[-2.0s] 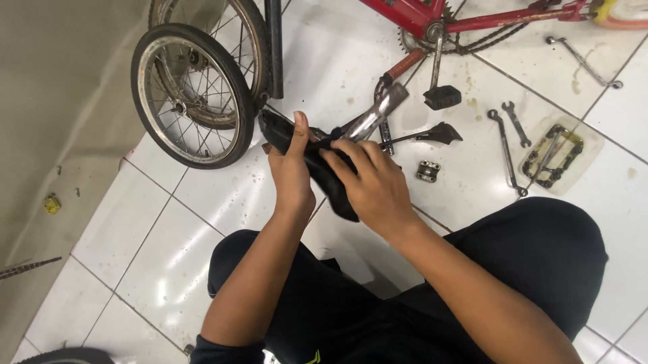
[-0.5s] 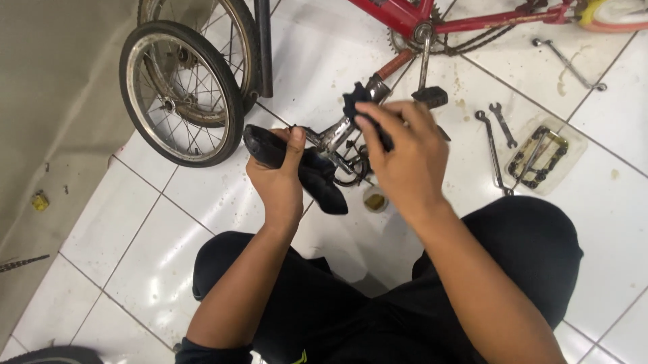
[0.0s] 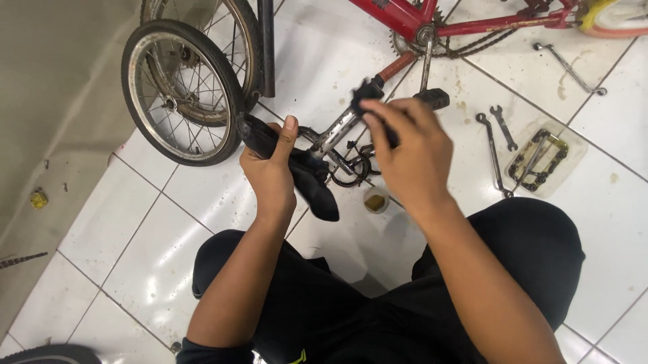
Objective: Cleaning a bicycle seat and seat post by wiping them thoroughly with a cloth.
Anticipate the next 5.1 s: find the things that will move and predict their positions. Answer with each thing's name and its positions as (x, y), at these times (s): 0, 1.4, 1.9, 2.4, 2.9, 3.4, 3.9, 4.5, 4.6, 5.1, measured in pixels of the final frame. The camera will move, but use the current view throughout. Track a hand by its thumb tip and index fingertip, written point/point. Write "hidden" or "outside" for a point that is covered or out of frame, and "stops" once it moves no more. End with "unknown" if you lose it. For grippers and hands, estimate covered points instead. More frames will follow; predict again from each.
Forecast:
black bicycle saddle with metal seat post: (302, 168) (303, 171) (300, 175) (314, 179) (306, 183) (302, 187) (304, 190) (310, 192) (309, 194) (315, 191)
dark navy cloth: (370, 102) (328, 148) (358, 122) (369, 100) (371, 109) (361, 118) (364, 122) (378, 116) (361, 136) (377, 130)
left hand: (291, 117)/(285, 134) (280, 111)/(281, 135) (276, 114)/(277, 139) (270, 114)/(279, 146) (273, 105)/(284, 137) (264, 104)/(277, 133) (268, 106)/(283, 135) (268, 111)/(284, 140) (268, 112)/(286, 143) (279, 112)/(292, 140)
right hand: (368, 117)/(363, 105) (329, 170)/(318, 155) (353, 150)/(342, 126) (373, 127)/(359, 101) (383, 135)/(357, 110) (369, 140)/(345, 119) (371, 143)/(349, 122) (387, 138)/(363, 118) (364, 162)/(341, 138) (377, 153)/(356, 133)

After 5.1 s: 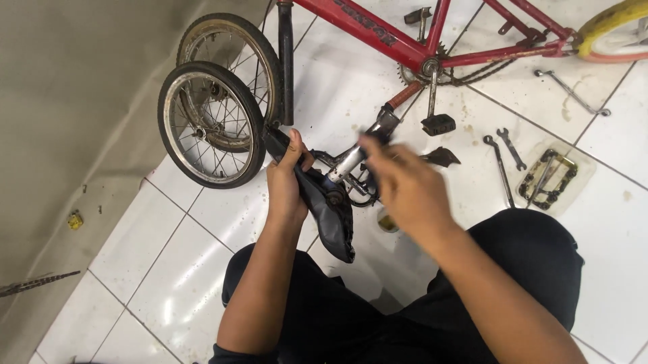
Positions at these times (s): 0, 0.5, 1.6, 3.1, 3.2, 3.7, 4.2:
black bicycle saddle with metal seat post: (322, 198) (319, 199) (303, 205) (298, 185) (300, 185) (307, 193) (300, 177)
dark navy cloth: (375, 141) (366, 141) (338, 169) (340, 172) (333, 180) (337, 178) (342, 172)
left hand: (289, 128)/(300, 153) (291, 128)/(298, 147) (281, 121)/(294, 140) (326, 176)/(309, 169) (330, 176)/(311, 173) (335, 192)/(314, 184) (338, 215)/(320, 197)
right hand: (376, 162)/(357, 144) (371, 163)/(351, 143) (347, 192)/(322, 170) (343, 194)/(323, 175) (337, 201)/(318, 189) (340, 201)/(319, 190) (338, 200)/(321, 167)

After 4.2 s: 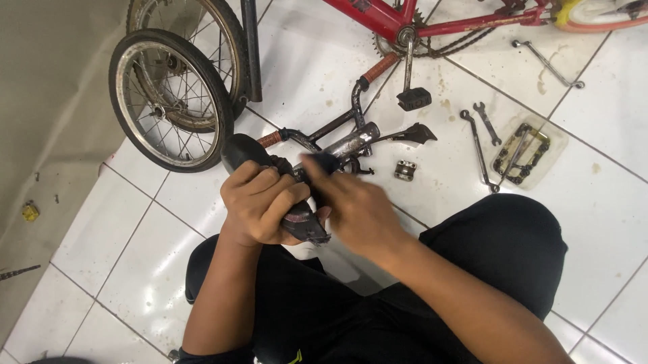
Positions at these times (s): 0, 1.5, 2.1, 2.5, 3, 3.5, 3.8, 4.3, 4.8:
black bicycle saddle with metal seat post: (275, 174) (264, 179) (276, 198) (274, 210) (289, 212) (274, 204) (283, 204) (296, 168) (261, 129)
dark navy cloth: (323, 165) (334, 147) (312, 170) (346, 139) (321, 175) (328, 179) (333, 176) (352, 164) (331, 149)
left hand: (320, 216)/(300, 195) (288, 183)/(267, 171) (231, 124)/(246, 144) (236, 122)/(257, 142) (284, 127)/(303, 135) (286, 130)/(306, 130) (272, 126)/(289, 116) (292, 138)/(287, 126) (289, 160)/(288, 162)
right hand: (320, 196)/(300, 161) (336, 170)/(310, 139) (323, 186)/(283, 169) (349, 160)/(316, 132) (331, 176)/(302, 157) (333, 184)/(317, 149) (332, 181)/(326, 146) (339, 170)/(347, 139) (330, 162)/(317, 129)

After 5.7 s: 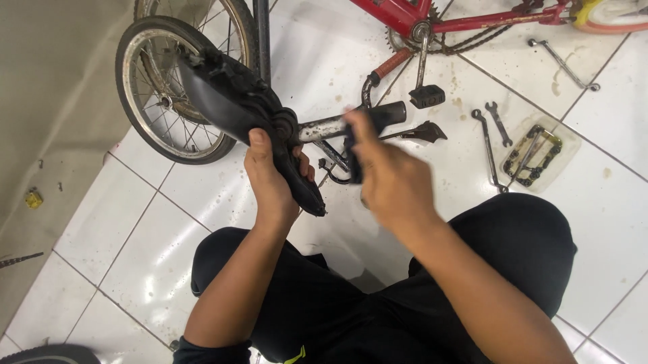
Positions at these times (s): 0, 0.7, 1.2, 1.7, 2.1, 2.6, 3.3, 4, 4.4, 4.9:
black bicycle saddle with metal seat post: (265, 124) (282, 125) (290, 130) (292, 135) (297, 142) (303, 138) (308, 139) (286, 123) (272, 116) (275, 118)
dark navy cloth: (359, 129) (331, 141) (337, 140) (342, 145) (400, 118) (401, 156) (399, 184) (396, 182) (384, 187) (397, 187)
left hand: (247, 126)/(288, 143) (268, 128)/(306, 149) (267, 123)/(309, 145) (253, 113)/(314, 137) (251, 116)/(311, 141) (256, 111)/(319, 144) (267, 110)/(328, 146) (242, 104)/(303, 132) (223, 113)/(293, 145) (231, 106)/(297, 128)
right hand: (358, 146)/(347, 110) (332, 156)/(316, 124) (327, 156)/(314, 121) (351, 154)/(322, 128) (410, 118)/(404, 74) (411, 121)/(397, 99) (434, 116)/(385, 147) (434, 124)/(379, 141) (419, 132)/(368, 127) (436, 115)/(382, 145)

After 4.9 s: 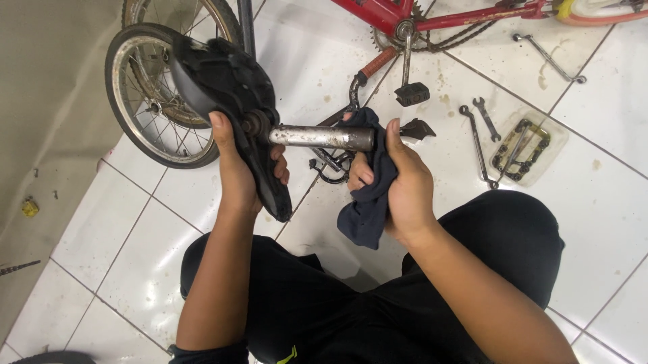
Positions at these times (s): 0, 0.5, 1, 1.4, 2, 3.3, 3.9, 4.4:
dark navy cloth: (370, 188) (362, 190) (365, 191) (363, 197) (362, 195) (360, 201) stops
left hand: (199, 114)/(272, 132) (189, 124)/(265, 152) (199, 114)/(275, 141) (199, 121)/(276, 145) (194, 134)/(267, 145) (193, 135)/(270, 148) (193, 133)/(273, 148) (182, 124)/(269, 146)
right hand: (404, 115)/(353, 147) (390, 128)/(347, 136) (399, 136)/(348, 134) (387, 134)/(349, 132) (391, 136)/(349, 135) (397, 139)/(345, 133) (385, 149)/(343, 133) (364, 155)/(339, 136)

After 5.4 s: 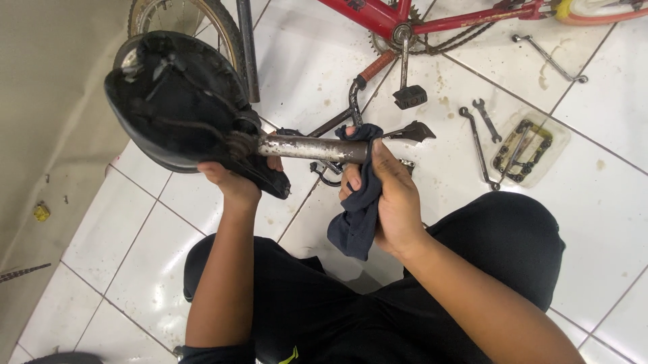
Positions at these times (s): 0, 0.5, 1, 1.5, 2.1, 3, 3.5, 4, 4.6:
black bicycle saddle with metal seat post: (223, 128) (232, 123) (229, 124) (233, 125) (235, 124) (235, 122) (231, 119) (235, 122) (228, 126)
dark navy cloth: (358, 199) (361, 203) (358, 204) (359, 206) (360, 205) (360, 203) (358, 202) (358, 200) (349, 139)
left hand: (192, 154)/(269, 141) (184, 149)/(265, 142) (183, 145)/(261, 143) (189, 145)/(266, 132) (191, 141)/(268, 133) (203, 146)/(265, 132) (191, 142)/(264, 127) (193, 145)/(266, 150) (239, 151)/(253, 138)
right hand: (382, 143)/(349, 144) (376, 145)/(347, 144) (373, 142)/(345, 149) (379, 142)/(349, 144) (378, 142)/(349, 142) (383, 139)/(350, 138) (380, 140)/(349, 140) (388, 137)/(355, 138) (340, 151)/(336, 127)

